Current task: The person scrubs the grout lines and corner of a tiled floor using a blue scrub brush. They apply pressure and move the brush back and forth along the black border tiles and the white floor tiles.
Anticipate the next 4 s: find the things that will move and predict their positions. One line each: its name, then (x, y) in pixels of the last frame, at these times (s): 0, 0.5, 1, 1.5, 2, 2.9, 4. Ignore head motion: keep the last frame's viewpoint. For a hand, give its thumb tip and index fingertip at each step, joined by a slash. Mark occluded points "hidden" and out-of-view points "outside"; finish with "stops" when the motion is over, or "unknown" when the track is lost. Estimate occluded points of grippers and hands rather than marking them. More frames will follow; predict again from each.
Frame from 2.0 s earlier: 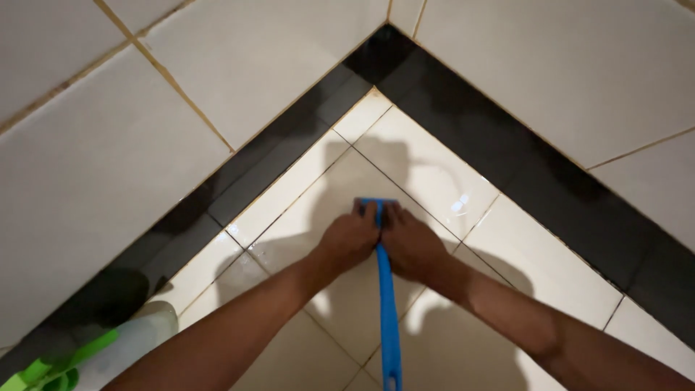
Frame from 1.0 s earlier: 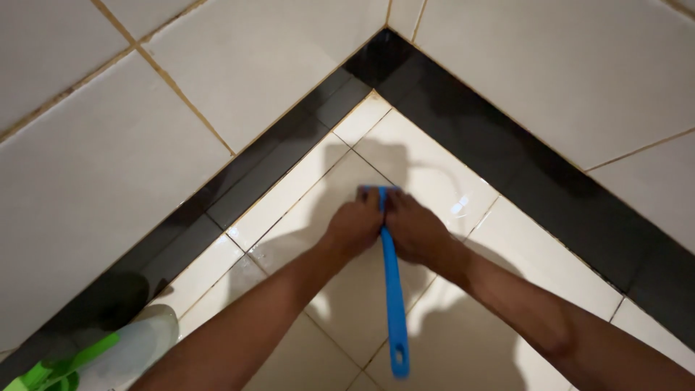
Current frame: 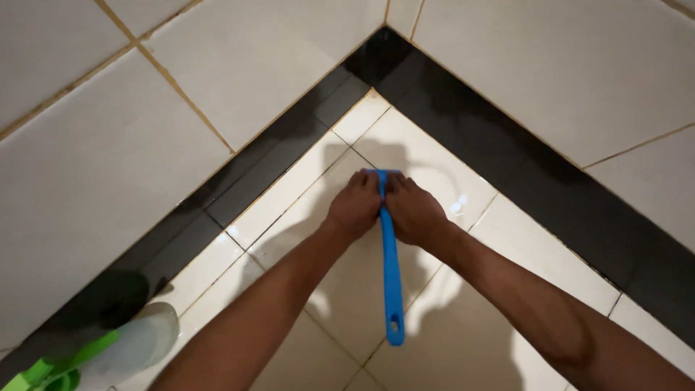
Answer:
blue scrub brush: (389, 243) (398, 244) (396, 245) (397, 256) (394, 272) (395, 277) (382, 264)
left hand: (372, 203)/(373, 187) (380, 208)/(376, 189) (379, 206)/(375, 188) (375, 216)/(375, 199) (375, 225)/(374, 211) (376, 231)/(373, 215) (365, 219)/(365, 200)
right hand: (391, 216)/(391, 199) (393, 216)/(395, 204) (392, 219)/(394, 201) (392, 224)/(389, 202) (394, 239)/(391, 217) (392, 240)/(390, 222) (382, 222)/(380, 215)

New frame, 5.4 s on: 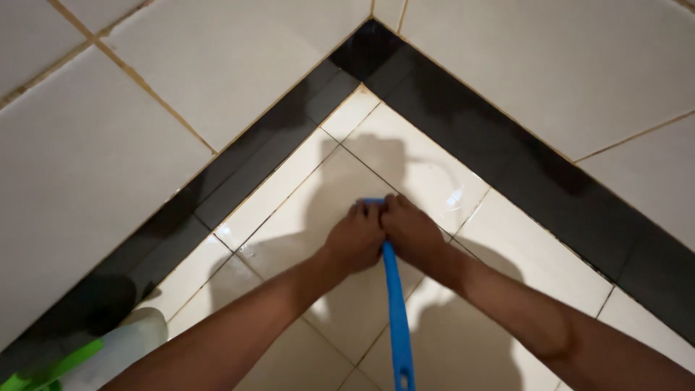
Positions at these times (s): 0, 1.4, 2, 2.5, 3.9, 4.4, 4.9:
blue scrub brush: (393, 279) (406, 263) (413, 273) (410, 262) (413, 275) (404, 285) (407, 287)
left hand: (379, 243)/(377, 220) (387, 230)/(374, 216) (388, 239)/(376, 226) (392, 228)/(382, 211) (390, 239)/(381, 224) (388, 248)/(377, 233) (389, 249)/(382, 234)
right hand: (395, 233)/(389, 221) (403, 219)/(399, 207) (404, 229)/(407, 223) (402, 218)/(398, 204) (402, 232)/(393, 215) (398, 240)/(394, 227) (402, 243)/(399, 229)

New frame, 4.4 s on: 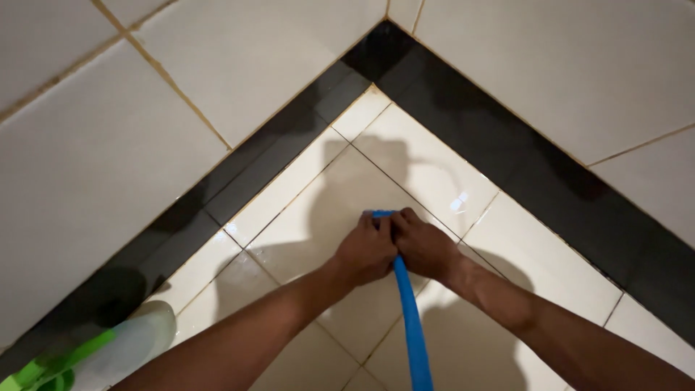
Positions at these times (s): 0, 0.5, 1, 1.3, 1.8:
blue scrub brush: (406, 292) (409, 294) (409, 287) (408, 259) (405, 270)
left hand: (390, 255)/(380, 239) (392, 255)/(384, 241) (391, 248)/(386, 225) (389, 229)/(382, 213) (389, 234)/(383, 215)
right hand: (401, 247)/(397, 234) (405, 250)/(401, 236) (401, 240)/(397, 225) (401, 224)/(396, 212) (396, 231)/(390, 218)

